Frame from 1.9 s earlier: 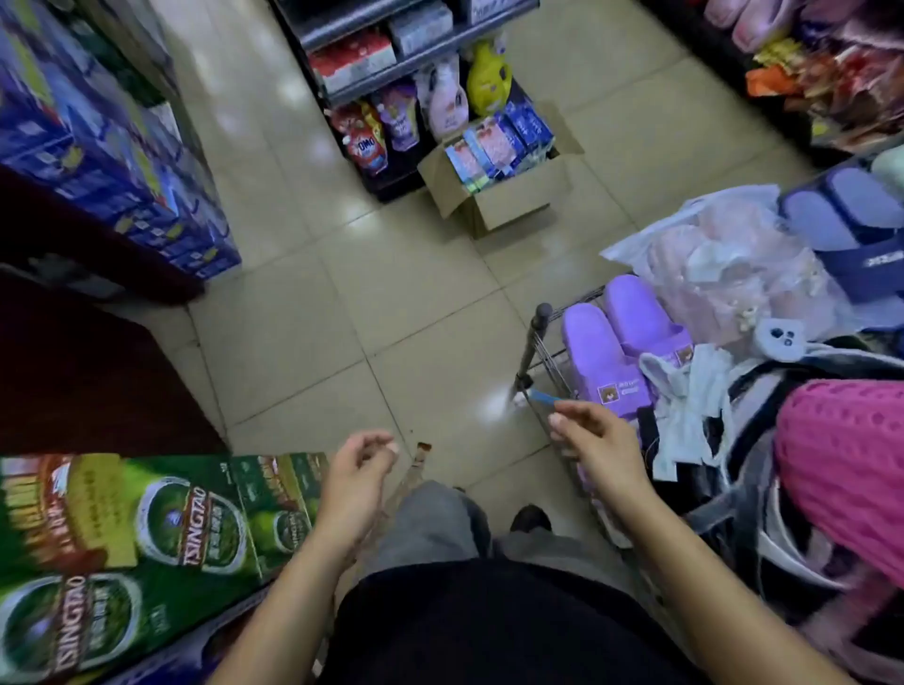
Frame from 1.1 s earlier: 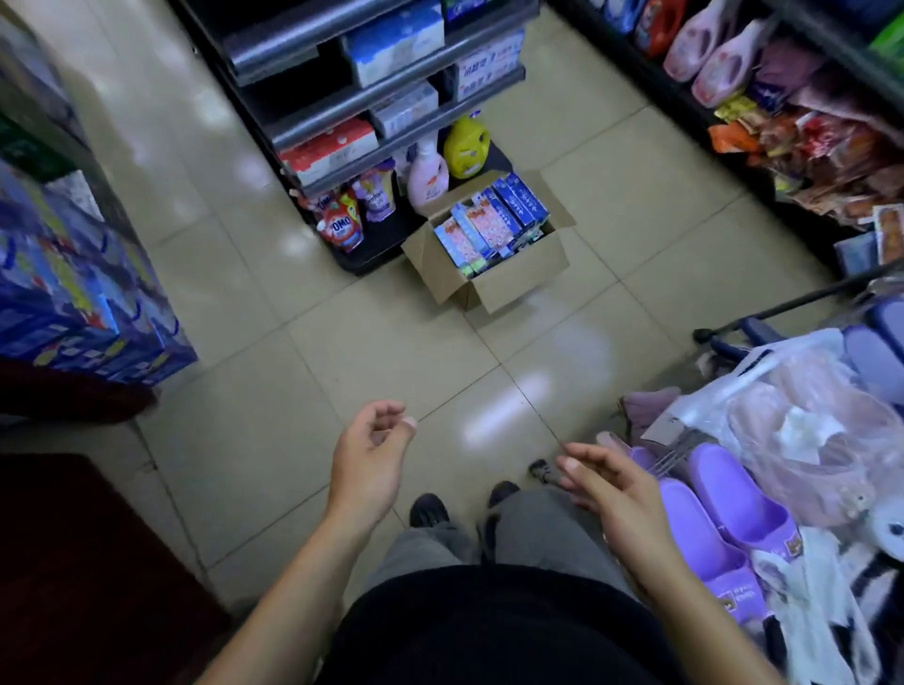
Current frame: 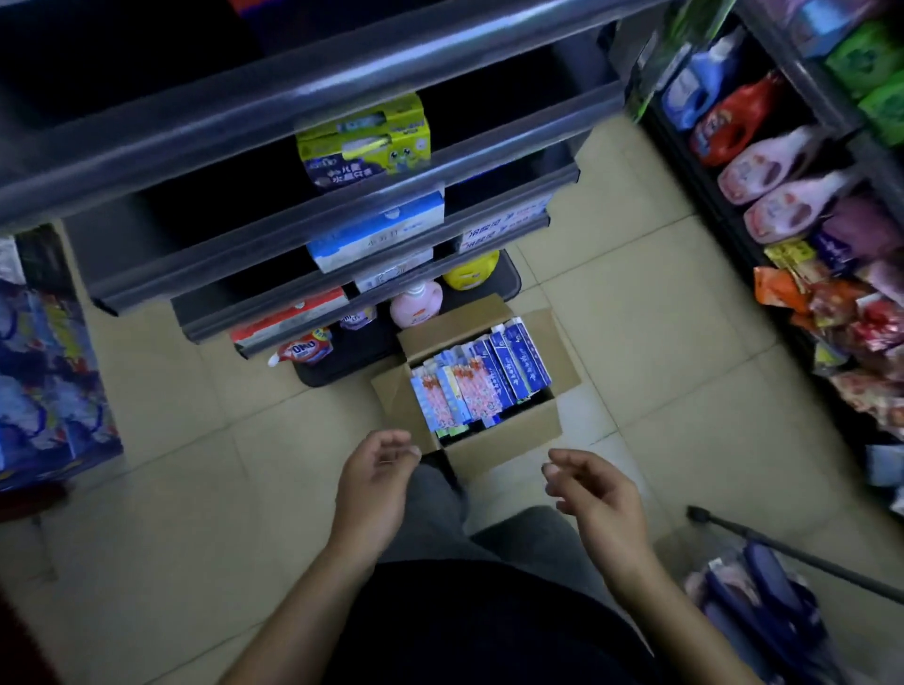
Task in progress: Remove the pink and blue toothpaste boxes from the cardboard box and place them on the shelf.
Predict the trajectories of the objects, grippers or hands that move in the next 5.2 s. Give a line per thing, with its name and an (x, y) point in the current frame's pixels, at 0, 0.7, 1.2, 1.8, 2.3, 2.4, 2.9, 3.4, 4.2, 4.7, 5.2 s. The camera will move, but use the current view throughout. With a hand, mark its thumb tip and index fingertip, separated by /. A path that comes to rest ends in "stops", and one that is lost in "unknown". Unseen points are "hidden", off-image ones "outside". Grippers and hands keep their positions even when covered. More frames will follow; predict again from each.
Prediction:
blue and yellow toothpaste box: (452, 394) (452, 394) (451, 384) (505, 363) (529, 345) (529, 345) (528, 294) (536, 197) (580, 107) (582, 114) (603, 161)
pink penguin toothpaste box: hidden (485, 371) (485, 371) (485, 371) (486, 376) (487, 377) (478, 343) (485, 272) (536, 190) (564, 183) (562, 178)
pink penguin toothpaste box: hidden (481, 364) (481, 364) (481, 364) (483, 369) (484, 370) (490, 325) (511, 268) (508, 194) (528, 187) (529, 188)
left hand: (412, 452)/(413, 442) (458, 383)/(454, 378) (460, 393)/(439, 390) (486, 383)/(475, 370) (502, 396)/(476, 391) (505, 397)/(483, 396) (480, 351)/(459, 346) (462, 258)/(453, 234) (536, 149)/(532, 121) (553, 141)/(542, 148) (539, 142)/(542, 139)
right hand: (550, 472)/(546, 459) (548, 347)/(544, 345) (502, 360)/(502, 359) (512, 356)/(508, 341) (541, 340)/(545, 330) (541, 339)/(544, 328) (545, 288)/(548, 276) (558, 196)/(569, 181) (593, 66)/(621, 23) (573, 59)/(593, 41) (606, 139)/(602, 148)

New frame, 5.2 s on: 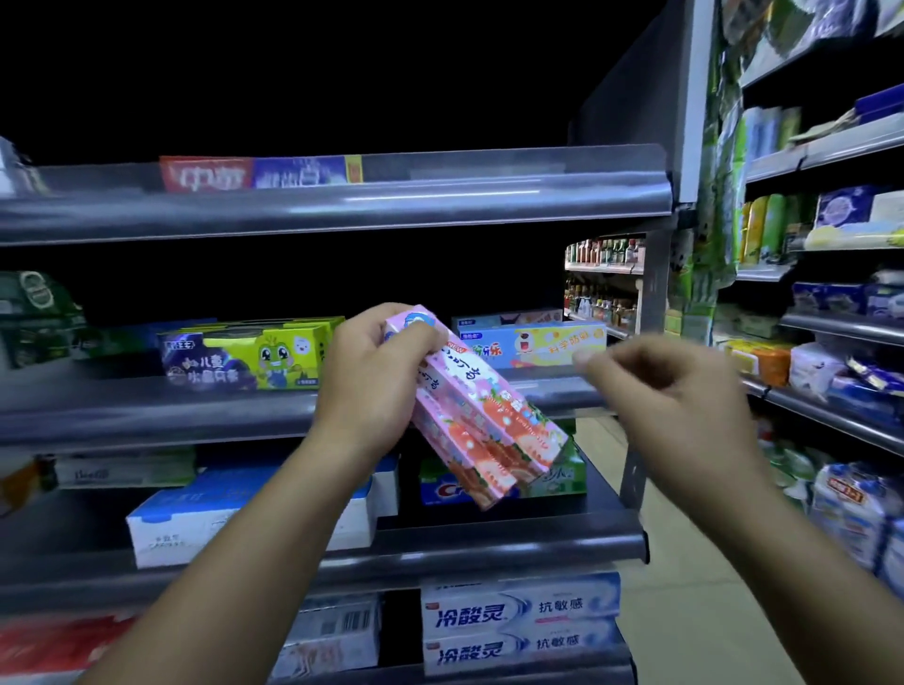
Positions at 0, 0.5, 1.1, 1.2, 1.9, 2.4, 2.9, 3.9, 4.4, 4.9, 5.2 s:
pink penguin toothpaste box: (483, 391) (502, 363) (536, 325) (535, 333) (526, 354) stops
pink penguin toothpaste box: (459, 445) (481, 442) (436, 430) (435, 434) (461, 359) (538, 292) (528, 314) hidden hidden hidden hidden
left hand: (441, 333)/(451, 337) (466, 321)/(449, 308) (469, 320)/(455, 329) (465, 325)/(454, 338) (397, 291)/(418, 289) (476, 298)/(451, 256) (475, 330)/(450, 307) outside outside outside outside
right hand: (574, 353)/(587, 388) (562, 438)/(566, 403) (595, 322)/(604, 298) (594, 326)/(598, 307) (519, 390)/(526, 394) (608, 287)/(623, 275) (586, 340)/(599, 324) outside outside outside outside

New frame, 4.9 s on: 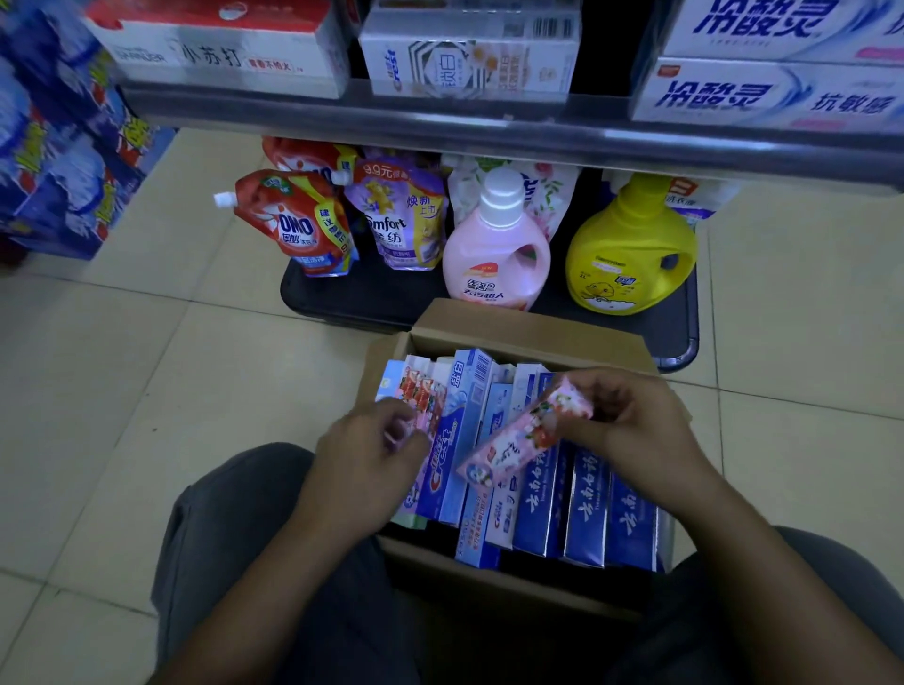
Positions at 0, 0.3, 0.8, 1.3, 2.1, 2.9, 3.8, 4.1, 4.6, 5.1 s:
pink penguin toothpaste box: (524, 435) (527, 403) (575, 323) hidden hidden hidden hidden hidden hidden hidden
pink penguin toothpaste box: (427, 410) (422, 423) (432, 303) outside hidden hidden hidden hidden hidden hidden
left hand: (428, 427)/(423, 418) (425, 477)/(394, 432) (423, 347)/(407, 307) outside unknown
right hand: (547, 427)/(546, 400) (568, 389)/(573, 368) (647, 319)/(655, 283) unknown

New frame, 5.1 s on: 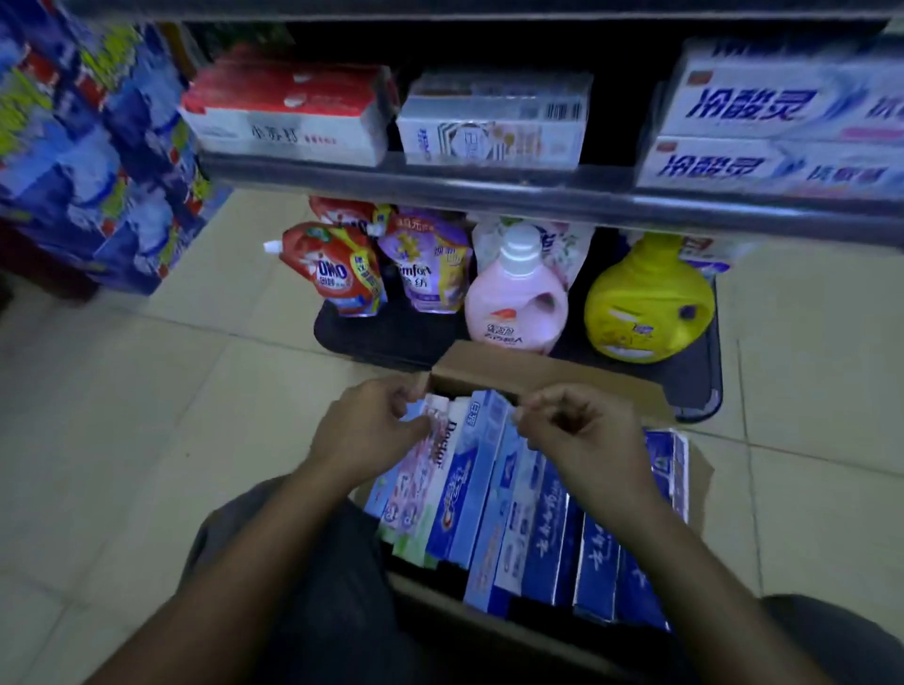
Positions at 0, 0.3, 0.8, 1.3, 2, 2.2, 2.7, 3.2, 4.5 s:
pink penguin toothpaste box: (415, 473) (416, 473) (449, 414) (542, 358) (785, 59) outside hidden hidden hidden
blue and pink toothpaste box: (391, 473) (406, 423) (436, 379) (519, 326) outside outside hidden hidden hidden
left hand: (435, 419)/(412, 409) (438, 470)/(400, 426) (458, 421)/(454, 370) (537, 340)/(540, 306) (543, 73)/(534, 40) outside unknown
right hand: (518, 412)/(518, 417) (508, 423)/(505, 429) (512, 399)/(527, 360) (579, 310)/(586, 266) outside outside unknown

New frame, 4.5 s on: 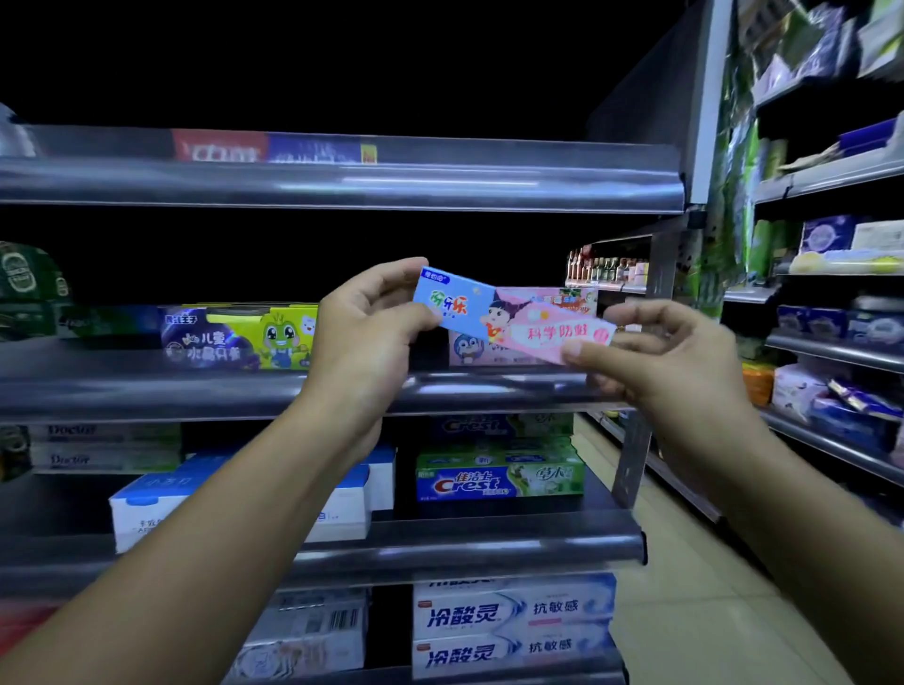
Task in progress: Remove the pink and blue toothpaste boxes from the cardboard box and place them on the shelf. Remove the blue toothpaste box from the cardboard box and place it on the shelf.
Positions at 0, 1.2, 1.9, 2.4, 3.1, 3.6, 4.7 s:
blue and pink toothpaste box: (511, 319) (529, 303) stops
left hand: (430, 314)/(430, 269) (444, 312)/(428, 269) outside outside outside outside outside
right hand: (572, 354)/(599, 324) (577, 306)/(602, 295) outside outside outside outside outside

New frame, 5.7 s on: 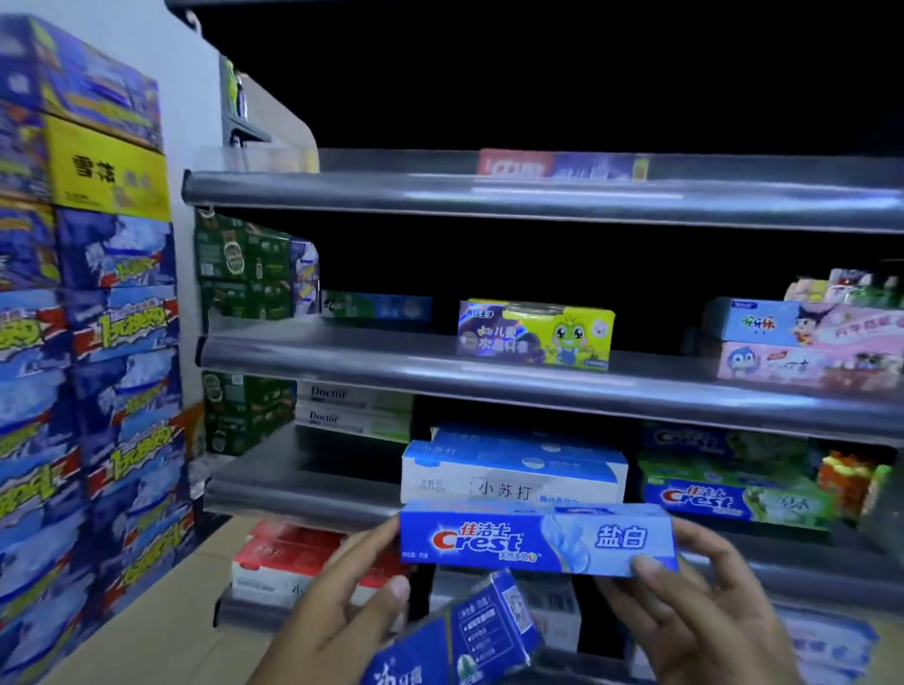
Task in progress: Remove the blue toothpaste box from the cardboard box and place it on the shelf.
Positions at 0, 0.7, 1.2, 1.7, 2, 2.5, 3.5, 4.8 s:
blue Crest toothpaste box: (537, 540) (618, 147) outside outside outside (312, 44) outside (807, 514)
dark blue toothpaste box: (455, 643) (402, 242) outside outside outside (181, 70) outside (758, 604)
right hand: (634, 574)/(647, 526) (734, 201)/(766, 154) outside outside (474, 4)/(484, 15) (375, 71)/(416, 70) outside outside

